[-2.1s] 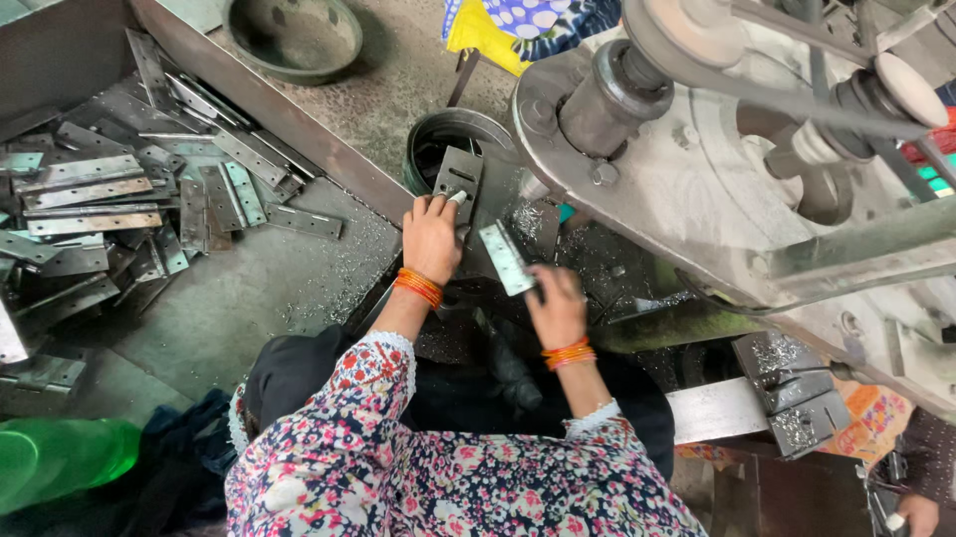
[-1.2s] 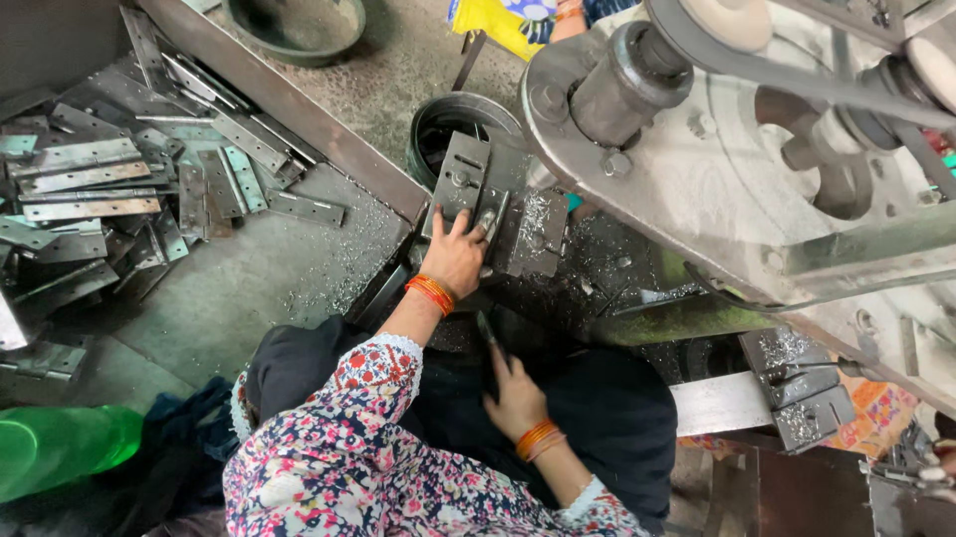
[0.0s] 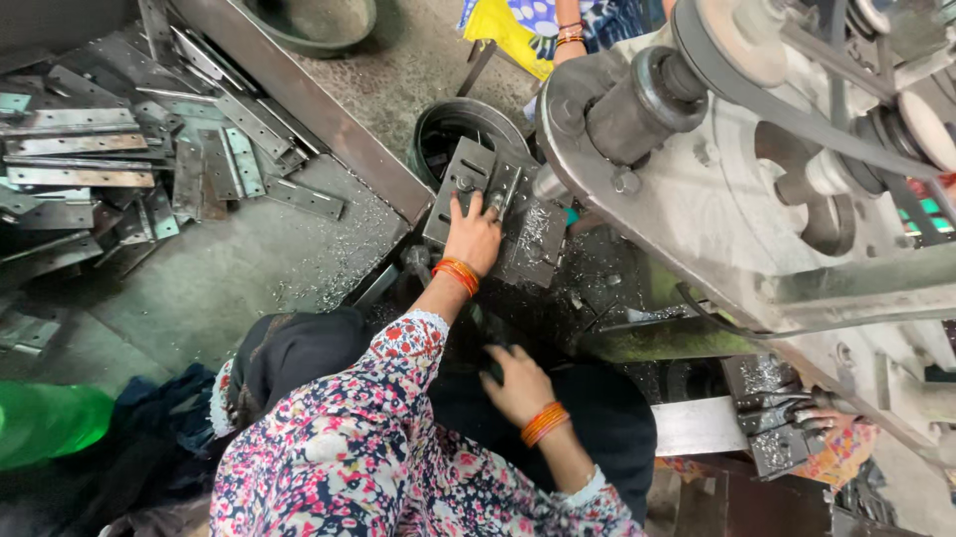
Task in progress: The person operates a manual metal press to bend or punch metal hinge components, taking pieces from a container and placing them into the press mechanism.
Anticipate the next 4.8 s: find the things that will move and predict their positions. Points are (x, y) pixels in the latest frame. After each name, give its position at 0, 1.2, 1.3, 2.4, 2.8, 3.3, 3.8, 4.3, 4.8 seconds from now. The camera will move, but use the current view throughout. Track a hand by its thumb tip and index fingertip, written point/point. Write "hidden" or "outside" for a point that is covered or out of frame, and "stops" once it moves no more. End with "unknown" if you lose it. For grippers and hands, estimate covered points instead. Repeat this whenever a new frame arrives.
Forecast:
steel hinge: (503, 197) (502, 182) (439, 167) hidden hidden hidden hidden hidden hidden
steel hinge: (191, 179) (191, 179) (191, 179) (200, 196) (509, 249) (487, 228) (488, 214) stops
left hand: (496, 229)/(493, 217) (480, 214)/(482, 191) (443, 197)/(444, 169) (236, 230)/(237, 207) (483, 273)/(511, 255) (471, 269)/(485, 243) (471, 279)/(489, 244) (471, 265)/(474, 251) (472, 265)/(470, 252)
right hand: (486, 377)/(489, 350) (479, 387)/(486, 356) (493, 363)/(497, 336) (487, 355)/(494, 333) (485, 353)/(492, 331) (481, 360)/(490, 329) (467, 395)/(469, 360) (484, 379)/(487, 349) (470, 401)/(471, 363)

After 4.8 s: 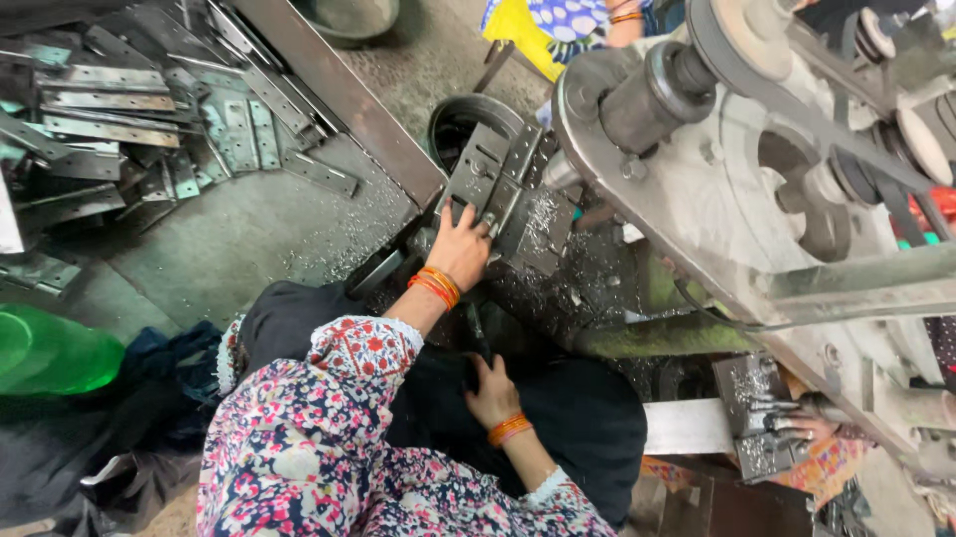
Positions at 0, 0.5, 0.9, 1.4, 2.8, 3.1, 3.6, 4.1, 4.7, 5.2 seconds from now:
press lever with black grip: (481, 355) (485, 356) (490, 340) (488, 346) (490, 354) (493, 335) (494, 339) (476, 358) (496, 336) (497, 335)
steel hinge: (503, 198) (506, 193) (504, 196) (507, 194) (515, 178) (515, 166) (517, 167) (519, 166) (492, 229) (505, 251)
left hand: (480, 255)/(480, 242) (493, 235)/(488, 228) (494, 241)/(488, 232) (497, 242)/(492, 233) (500, 228)/(500, 218) (502, 217)/(500, 207) (502, 216)/(499, 204) (503, 214)/(503, 199) (467, 270)/(467, 260) (486, 253)/(495, 234)
right hand: (468, 389)/(472, 352) (473, 366)/(480, 340) (482, 353)/(487, 326) (475, 371)/(481, 339) (472, 381)/(481, 348) (482, 360)/(489, 333) (481, 360)/(487, 334) (462, 385)/(467, 362) (478, 346)/(484, 327) (480, 349)/(495, 311)

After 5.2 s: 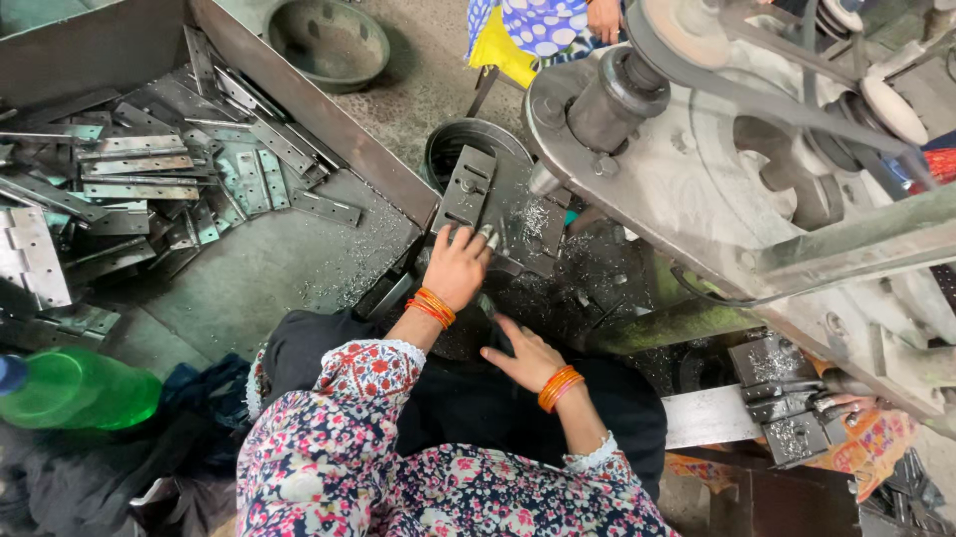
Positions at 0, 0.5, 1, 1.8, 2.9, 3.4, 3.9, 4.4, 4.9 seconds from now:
press lever with black grip: (500, 336) (509, 347) (509, 347) (491, 358) (487, 367) (496, 351) (499, 343) (495, 368) (501, 330)
steel hinge: (497, 257) (525, 244) (497, 242) (493, 224) (494, 196) (498, 190) (497, 183) (497, 183) (285, 213)
left hand: (481, 261)/(488, 243) (484, 241)/(492, 223) (485, 272)/(482, 239) (484, 265)/(482, 257) (493, 241)/(490, 236) (499, 236)/(495, 226) (496, 230)/(492, 216) (495, 225)/(494, 208) (321, 239)/(309, 228)
right hand: (487, 353)/(499, 316) (538, 270)/(550, 255) (503, 289)/(503, 257) (477, 386)/(479, 352) (474, 388)/(479, 363) (490, 378)/(496, 348) (493, 364)/(496, 337) (485, 389)/(487, 363) (498, 333)/(501, 314)

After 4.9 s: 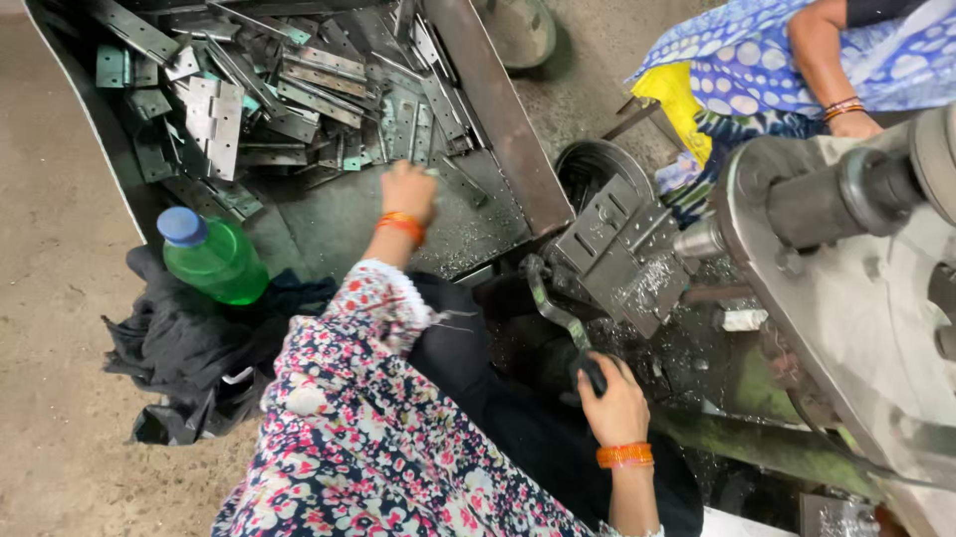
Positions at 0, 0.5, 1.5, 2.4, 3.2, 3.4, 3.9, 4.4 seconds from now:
press lever with black grip: (590, 373) (593, 374) (599, 380) (552, 401) (559, 393) (577, 379) (562, 394) (559, 394)
steel hinge: (418, 167) (386, 168) (325, 170) stops
steel hinge: hidden (343, 153) (625, 281) (621, 253) (622, 242) (623, 240) (634, 240) (633, 220)
left hand: (433, 203)/(427, 187) (356, 176)/(353, 172) (599, 329)/(601, 317) (580, 296)/(582, 284) (595, 285)/(591, 276) (602, 279)/(599, 272) (602, 281)/(601, 269) (607, 267)/(603, 255)
right hand: (582, 372)/(590, 354) (583, 375)/(593, 359) (579, 376)/(589, 358) (520, 418)/(534, 390) (533, 408)/(548, 379) (555, 393)/(567, 368) (534, 410)/(548, 383) (533, 408)/(547, 381)

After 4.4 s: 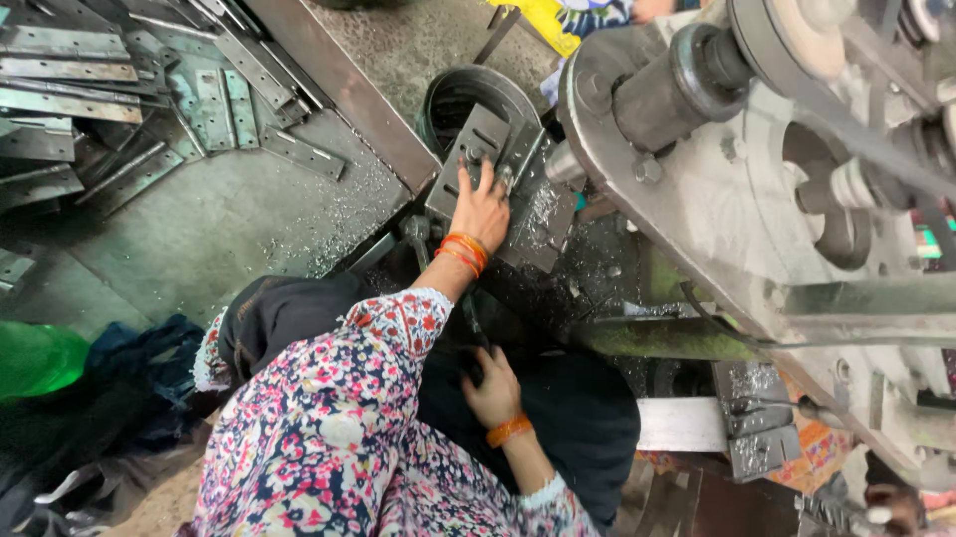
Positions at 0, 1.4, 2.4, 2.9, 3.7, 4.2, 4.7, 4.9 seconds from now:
press lever with black grip: (478, 358) (499, 343) (531, 371) (531, 371) (503, 328) (497, 329) (489, 342) (491, 337)
steel hinge: (517, 154) (493, 209) (475, 247) (541, 252) (493, 217) (499, 209) (503, 202) (509, 188)
left hand: (502, 211)/(497, 198) (472, 260)/(471, 243) (428, 221)/(430, 206) (471, 209)/(459, 175) (474, 251)/(474, 242) (476, 249)/(480, 237) (479, 248)/(479, 234) (487, 232)/(489, 216)
right hand: (463, 374)/(471, 343) (473, 356)/(478, 326) (506, 296)/(533, 265) (556, 282)/(559, 261) (484, 349)/(505, 298) (477, 352)/(502, 303) (471, 373)/(492, 317) (475, 363)/(493, 311)

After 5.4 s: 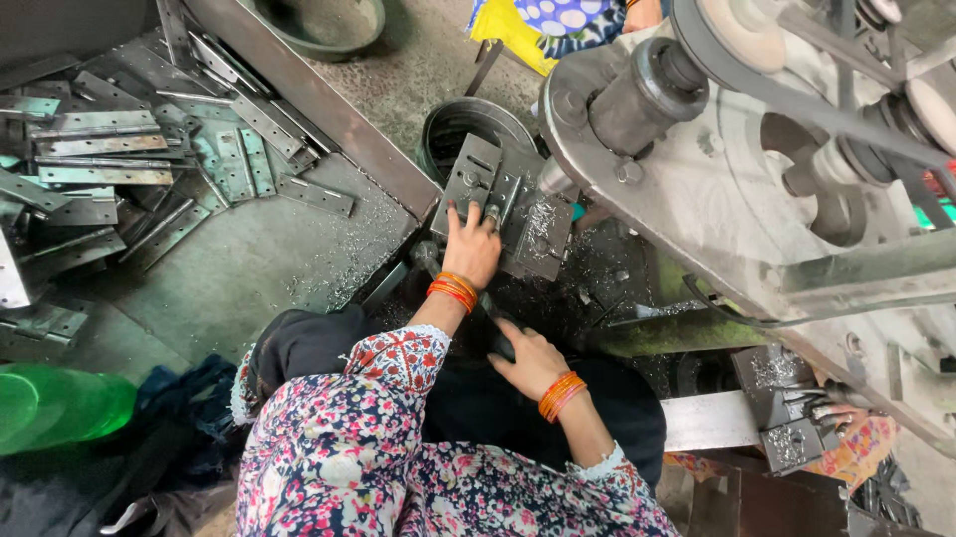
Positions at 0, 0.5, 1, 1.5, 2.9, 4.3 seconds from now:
press lever with black grip: (503, 337) (494, 368) (488, 369) (502, 352) (506, 330) (513, 344)
steel hinge: (503, 201) (505, 200) (511, 182) (511, 179) hidden hidden
steel hinge: (245, 164) (245, 164) (245, 164) (245, 164) (271, 171) (363, 187)
left hand: (492, 246)/(488, 239) (492, 244)/(489, 239) (502, 230)/(498, 222) (500, 229)/(495, 220) (300, 216)/(295, 207) (375, 209)/(353, 166)
right hand: (493, 363)/(498, 321) (481, 393)/(483, 354) (476, 392)/(478, 358) (495, 368)/(499, 336) (505, 341)/(508, 316) (497, 352)/(502, 324)

